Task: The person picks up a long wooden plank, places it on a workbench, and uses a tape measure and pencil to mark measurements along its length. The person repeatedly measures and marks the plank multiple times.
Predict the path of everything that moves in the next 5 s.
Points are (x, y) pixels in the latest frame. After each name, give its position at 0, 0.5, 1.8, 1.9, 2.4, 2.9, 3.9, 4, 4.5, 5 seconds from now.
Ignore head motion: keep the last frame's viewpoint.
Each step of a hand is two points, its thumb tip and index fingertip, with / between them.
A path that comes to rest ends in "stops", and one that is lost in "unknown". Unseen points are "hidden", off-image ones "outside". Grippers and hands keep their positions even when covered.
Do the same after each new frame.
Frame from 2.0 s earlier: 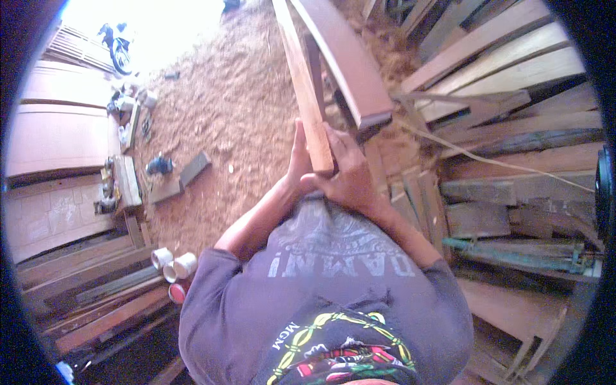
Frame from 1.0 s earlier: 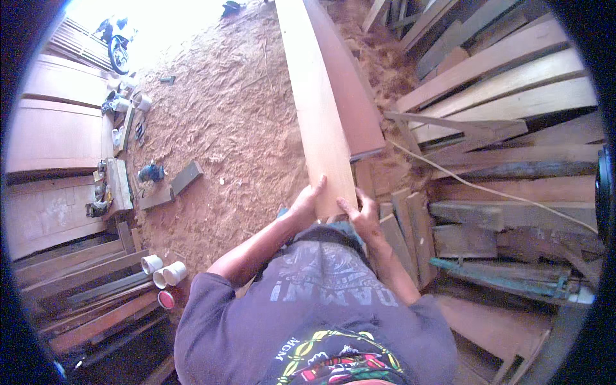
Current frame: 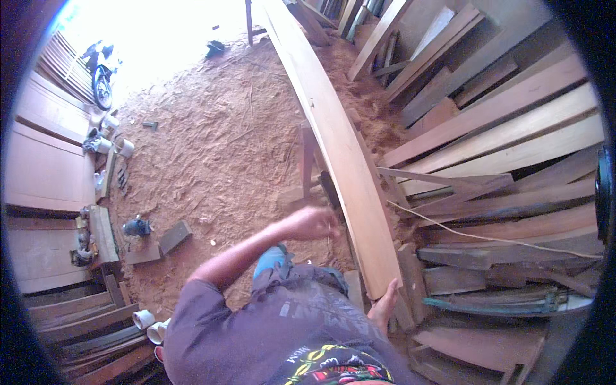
long pale wooden plank: (332, 135) (325, 111) (311, 80) (311, 80) (336, 122) (346, 144) (351, 161) (351, 158) (352, 159) (348, 156)
left hand: (338, 238)/(333, 227) (324, 170)/(366, 139) (312, 142)/(351, 126) (311, 135)/(350, 118) (308, 127)/(345, 110) (321, 143)/(365, 137) (368, 207)/(368, 198) (368, 206)/(365, 193) (366, 203)/(368, 195) (368, 204)/(377, 196)
right hand: (397, 281)/(389, 279) (409, 284)/(407, 286) (407, 274)/(406, 279) (406, 267)/(404, 275) (393, 254)/(390, 254) (391, 240)/(387, 246) (358, 204)/(362, 211) (355, 201)/(358, 210) (354, 198)/(361, 212) (350, 209)/(357, 225)

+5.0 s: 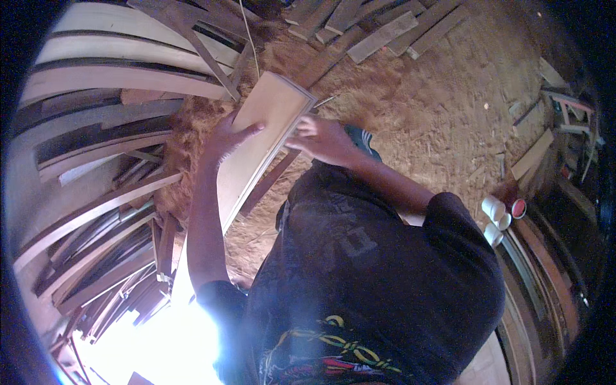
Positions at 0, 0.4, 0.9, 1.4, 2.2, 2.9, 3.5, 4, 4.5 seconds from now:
long pale wooden plank: (235, 178) (234, 169) (236, 164) (224, 203) (197, 269) (197, 269) (181, 267) (181, 275) (186, 275)
left hand: (264, 127)/(251, 112) (268, 172)/(221, 135) (263, 172)/(222, 141) (280, 171)/(241, 141) (275, 258)/(262, 269) (253, 288)/(257, 290) (208, 293)/(209, 289) (182, 294)/(184, 290) (182, 303)/(186, 298)
right hand: (283, 143)/(295, 113) (305, 119)/(304, 92) (304, 119)/(302, 100) (319, 112)/(320, 97) (207, 250)/(201, 245) (190, 291)/(187, 288) (176, 278)/(169, 272) (176, 294)/(173, 285) (178, 298)/(177, 291)

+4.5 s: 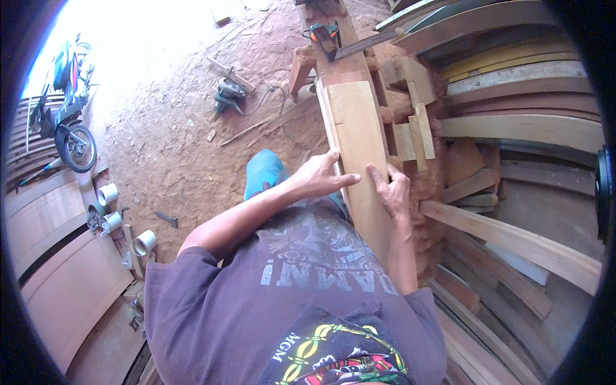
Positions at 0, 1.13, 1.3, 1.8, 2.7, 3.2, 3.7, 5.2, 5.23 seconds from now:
long pale wooden plank: (371, 197) (380, 238) (377, 237) (360, 211) (441, 325) stops
orange and teal tape measure: (321, 33) (321, 33) (321, 33) (321, 33) (294, 26) (277, 121) (262, 271) (168, 242) (169, 238)
left hand: (354, 178)/(344, 154) (351, 140)/(350, 146) (347, 140)/(348, 144) (310, 135)/(320, 132) (296, 34)/(307, 18) (263, 129)/(282, 91) (255, 250)/(283, 266) (230, 294)/(232, 290) (232, 293)/(234, 289)
right hand: (369, 167)/(376, 163) (362, 124)/(370, 142) (360, 123)/(368, 138) (355, 117)/(377, 126) (394, 114)/(400, 115) (321, 197)/(321, 192) (271, 268)/(276, 260) (176, 253)/(175, 243) (177, 248)/(177, 238)

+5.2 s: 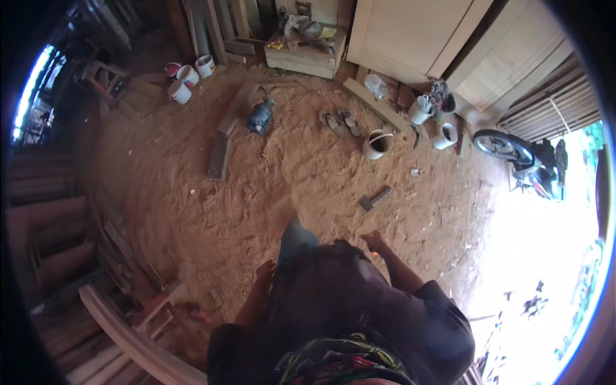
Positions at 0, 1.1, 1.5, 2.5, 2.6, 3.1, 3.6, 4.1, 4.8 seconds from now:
orange and teal tape measure: (373, 251) (385, 93) hidden hidden hidden hidden (347, 90) (332, 44) (320, 47)
left hand: (272, 258)/(273, 257) (272, 144)/(269, 149) (283, 88)/(283, 92) (290, 61)/(291, 65) (293, 57)/(294, 62) (297, 67)/(298, 72) (298, 65)/(299, 70) (336, 43)/(339, 56) (332, 44)/(330, 63)
right hand: (357, 238)/(363, 238) (376, 90)/(379, 97) (368, 128)/(369, 137) (336, 85)/(336, 90) (336, 86)/(336, 90) (335, 83)/(337, 89) (341, 87)/(348, 99) (334, 39)/(333, 48) (326, 41)/(326, 49)

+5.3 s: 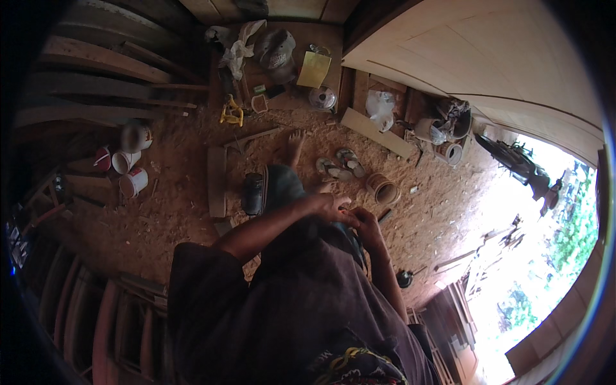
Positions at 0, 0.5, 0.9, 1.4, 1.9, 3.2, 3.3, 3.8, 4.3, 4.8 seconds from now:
orange and teal tape measure: (343, 207) (344, 204) (347, 199) (341, 197) (336, 192) (349, 184) (351, 182) (350, 186) (354, 182) (349, 182)
left hand: (353, 225)/(343, 201) (352, 215)/(341, 206) (357, 214)/(346, 201) (351, 214)/(342, 198) (345, 206)/(338, 193) (356, 187)/(352, 183) (362, 194)/(355, 181) (360, 202)/(351, 180) (364, 194)/(360, 180) (358, 195)/(355, 176)
right hand: (346, 214)/(345, 217) (353, 207)/(350, 209) (358, 206)/(354, 207) (365, 205)/(361, 205) (391, 199)/(387, 197) (370, 185)/(362, 186) (370, 184)/(363, 185) (375, 186)/(367, 187) (385, 185)/(377, 184) (398, 185)/(391, 182)

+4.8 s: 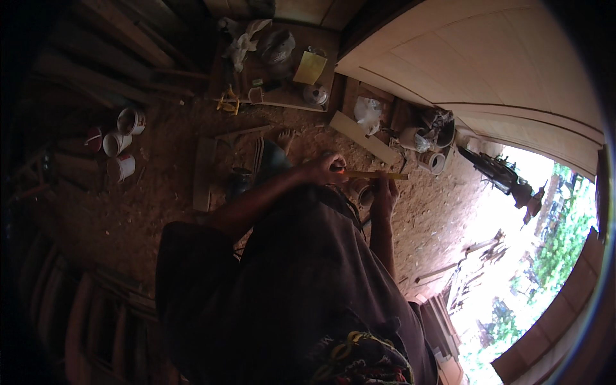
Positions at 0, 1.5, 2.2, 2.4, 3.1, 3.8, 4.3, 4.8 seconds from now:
orange and teal tape measure: (337, 168) (325, 173) (323, 171) (324, 171) (322, 171) (321, 177) (322, 185) (321, 203)
left hand: (346, 180)/(343, 165) (328, 178)/(329, 175) (326, 176)/(325, 174) (325, 177)/(326, 174) (326, 176)/(324, 173) (325, 183)/(321, 178) (326, 191)/(323, 186) (324, 208)/(323, 201)
right hand: (384, 172)/(377, 171) (375, 179)/(368, 180) (394, 181)/(391, 182) (393, 182)/(391, 180) (385, 186)/(382, 182) (373, 194)/(365, 194) (357, 221)/(355, 221) (357, 225)/(354, 224)

